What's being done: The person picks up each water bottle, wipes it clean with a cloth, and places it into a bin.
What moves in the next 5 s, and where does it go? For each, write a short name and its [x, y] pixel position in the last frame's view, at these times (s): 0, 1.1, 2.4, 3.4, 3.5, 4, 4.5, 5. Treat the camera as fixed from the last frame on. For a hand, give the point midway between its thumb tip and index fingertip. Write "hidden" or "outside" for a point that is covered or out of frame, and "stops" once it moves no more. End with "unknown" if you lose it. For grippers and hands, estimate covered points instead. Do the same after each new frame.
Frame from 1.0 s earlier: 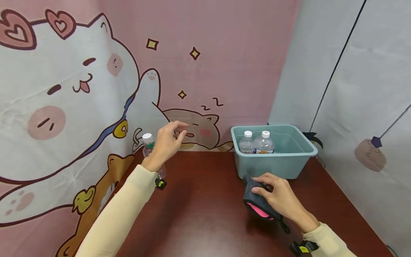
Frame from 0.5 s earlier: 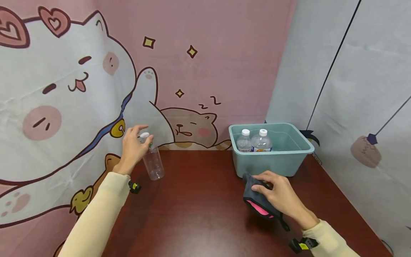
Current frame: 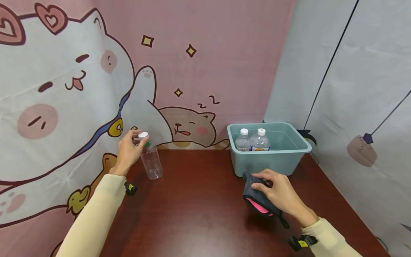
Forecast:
clear plastic bottle with white cap and green neck band: [151, 158] [168, 165] [208, 187] [213, 189] stops
dark gray and pink cloth: [259, 196] [257, 196] [230, 180] [232, 189] [233, 193] [234, 206] [234, 208] [233, 200]
left hand: [148, 135] [169, 141] [216, 162] [220, 165] stops
right hand: [256, 181] [254, 180] [228, 165] [230, 178] [230, 182] [228, 194] [229, 196] [229, 186]

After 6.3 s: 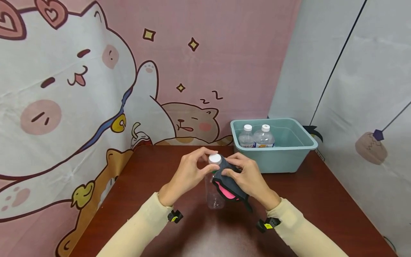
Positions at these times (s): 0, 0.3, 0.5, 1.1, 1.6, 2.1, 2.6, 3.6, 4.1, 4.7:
dark gray and pink cloth: [228, 181] [230, 183] [234, 186] [237, 208] [238, 206] [237, 194] [232, 181] [233, 183] [237, 194] [238, 205]
right hand: [226, 167] [228, 170] [232, 173] [231, 197] [232, 194] [232, 180] [227, 167] [230, 171] [233, 180] [232, 195]

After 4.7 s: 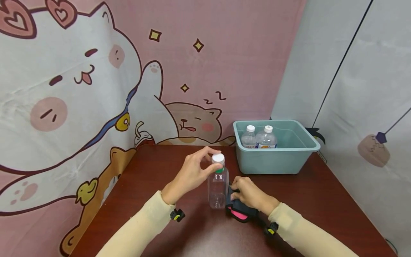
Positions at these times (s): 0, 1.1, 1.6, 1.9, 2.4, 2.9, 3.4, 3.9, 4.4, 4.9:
dark gray and pink cloth: [240, 205] [237, 191] [231, 182] [232, 183] [243, 177] [244, 173] [231, 177] [228, 179] [234, 183] [237, 199]
right hand: [234, 195] [234, 178] [230, 166] [231, 167] [242, 162] [245, 159] [230, 159] [225, 167] [231, 176] [232, 191]

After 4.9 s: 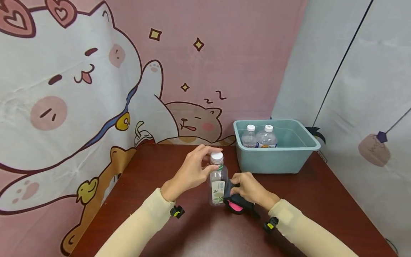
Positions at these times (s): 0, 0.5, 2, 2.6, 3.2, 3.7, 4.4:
dark gray and pink cloth: [237, 198] [236, 200] [229, 174] [232, 179] [236, 191] [237, 201] [237, 195]
right hand: [233, 190] [232, 190] [226, 160] [229, 168] [232, 182] [232, 193] [232, 182]

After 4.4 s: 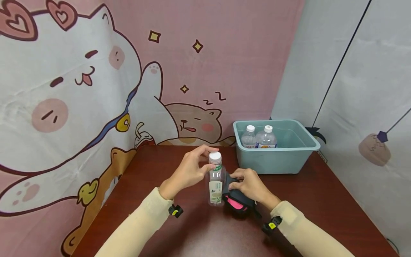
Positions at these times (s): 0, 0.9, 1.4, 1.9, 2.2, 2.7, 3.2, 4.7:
dark gray and pink cloth: [236, 196] [230, 177] [229, 177] [234, 182] [235, 191] [237, 202] [236, 202] [230, 178]
right hand: [232, 183] [227, 164] [226, 166] [230, 172] [232, 181] [231, 195] [231, 192] [227, 164]

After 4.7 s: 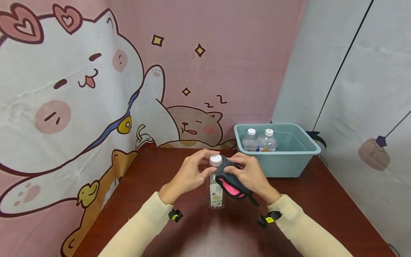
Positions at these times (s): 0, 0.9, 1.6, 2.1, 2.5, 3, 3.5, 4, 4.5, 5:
dark gray and pink cloth: [231, 180] [241, 175] [244, 174] [235, 173] [229, 177] [233, 183] [235, 199] [235, 204] [235, 199] [234, 187]
right hand: [228, 166] [240, 162] [244, 162] [232, 161] [225, 167] [231, 175] [231, 191] [231, 196] [232, 188] [231, 177]

